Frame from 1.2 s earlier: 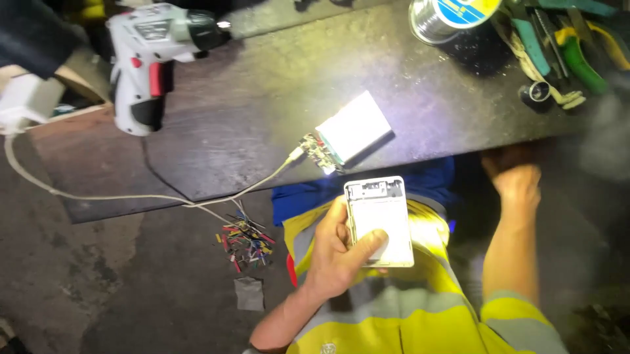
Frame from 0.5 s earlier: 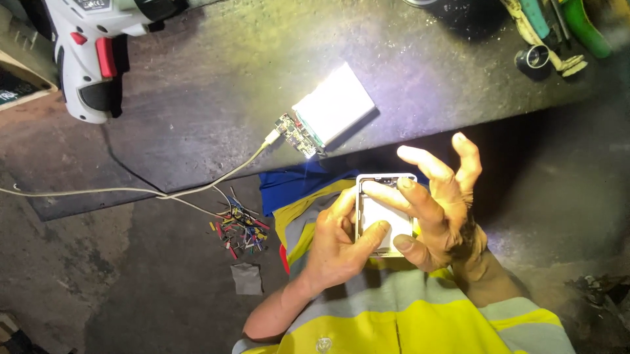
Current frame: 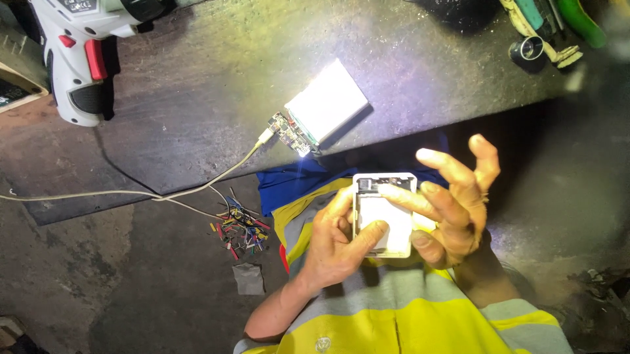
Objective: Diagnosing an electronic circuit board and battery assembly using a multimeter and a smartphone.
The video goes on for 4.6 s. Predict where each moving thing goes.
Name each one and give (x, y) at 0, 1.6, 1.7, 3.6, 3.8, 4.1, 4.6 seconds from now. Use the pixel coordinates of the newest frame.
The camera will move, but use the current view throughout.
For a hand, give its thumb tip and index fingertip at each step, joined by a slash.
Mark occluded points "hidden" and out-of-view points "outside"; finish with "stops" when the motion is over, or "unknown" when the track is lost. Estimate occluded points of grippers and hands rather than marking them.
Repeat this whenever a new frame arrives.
white rectangular power bank casing: (384, 215) (422, 153) (433, 142) (432, 103) stops
left hand: (384, 223)/(382, 191) (357, 218)/(327, 162) (350, 222)/(313, 164) (290, 203)/(296, 164) (293, 208)/(299, 167) stops
right hand: (426, 229)/(420, 194) (408, 126)/(435, 104) (424, 120)/(447, 104) (453, 116)/(425, 128) (429, 151)/(424, 131) unknown

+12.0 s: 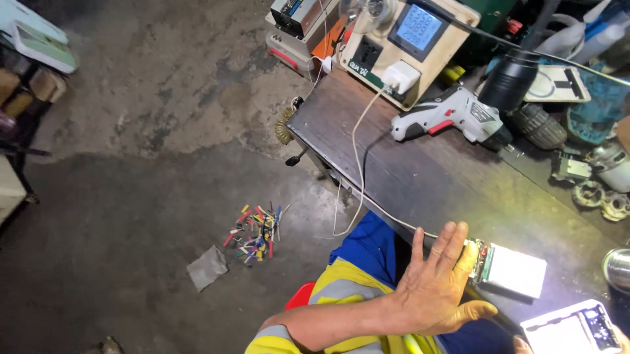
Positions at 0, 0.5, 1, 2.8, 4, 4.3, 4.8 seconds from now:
white rectangular power bank casing: hidden hidden (569, 332) (558, 326) (595, 331) (595, 331) (581, 329)
left hand: (490, 313)/(472, 246) (488, 311)/(475, 245) (484, 303)/(467, 239) (479, 304)/(463, 241) (484, 295)/(465, 234) (484, 294)/(465, 233) (477, 290)/(469, 236)

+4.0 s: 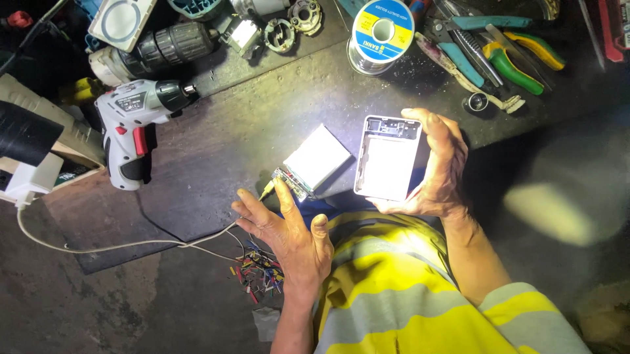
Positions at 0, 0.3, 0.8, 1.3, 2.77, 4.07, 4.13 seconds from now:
right hand: (371, 205)/(433, 116) (368, 199)/(429, 119) (368, 186)/(418, 116) (365, 184)/(421, 116) unknown

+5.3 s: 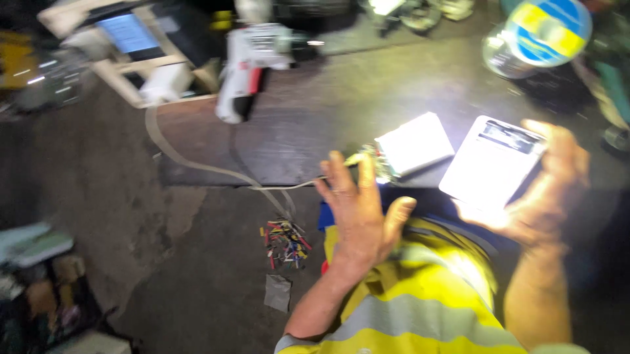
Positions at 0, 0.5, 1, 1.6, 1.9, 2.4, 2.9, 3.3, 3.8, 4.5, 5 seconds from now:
left hand: (411, 199)/(364, 157) (413, 200)/(369, 158) (413, 202)/(367, 158) (413, 198)/(369, 156) (414, 198)/(369, 156) (414, 201)/(369, 156) (414, 200)/(368, 155) (414, 197)/(369, 156) (406, 199)/(364, 158) (399, 240)/(399, 235) (393, 228)/(391, 220)
right hand: (458, 199)/(532, 127) (459, 194)/(559, 128) (462, 210)/(547, 131) (458, 184)/(572, 132) (457, 189)/(566, 132) (456, 201)/(570, 134) (456, 196)/(566, 132) (454, 194)/(575, 131) (455, 192)/(570, 131) (486, 156)/(559, 112) (455, 206)/(514, 140)

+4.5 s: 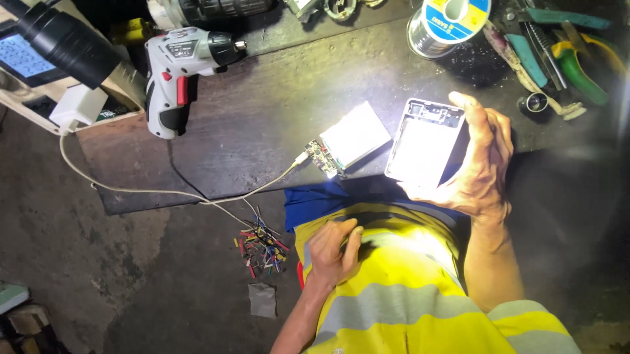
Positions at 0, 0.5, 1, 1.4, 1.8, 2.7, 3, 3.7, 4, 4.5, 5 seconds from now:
white rectangular power bank casing: (425, 143) (419, 138) (417, 139) (419, 140) (419, 131) (419, 128) (429, 118) (436, 114) stops
left hand: (357, 231)/(357, 226) (349, 220)/(346, 213) (317, 226)/(313, 221) (307, 235)/(304, 230) (137, 229)/(128, 222) (94, 157)/(91, 153) (89, 159)/(92, 156) (102, 144)/(81, 139) (105, 121)/(49, 113) (29, 127)/outside (43, 100)/outside
right hand: (412, 140)/(464, 90) (399, 190)/(441, 119) (403, 179)/(445, 98) (408, 178)/(447, 95) (407, 175)/(450, 90) (402, 173)/(456, 85) (417, 175)/(465, 70) (437, 162)/(489, 67) (445, 157)/(507, 66) (446, 152)/(507, 63) (445, 158)/(507, 70)

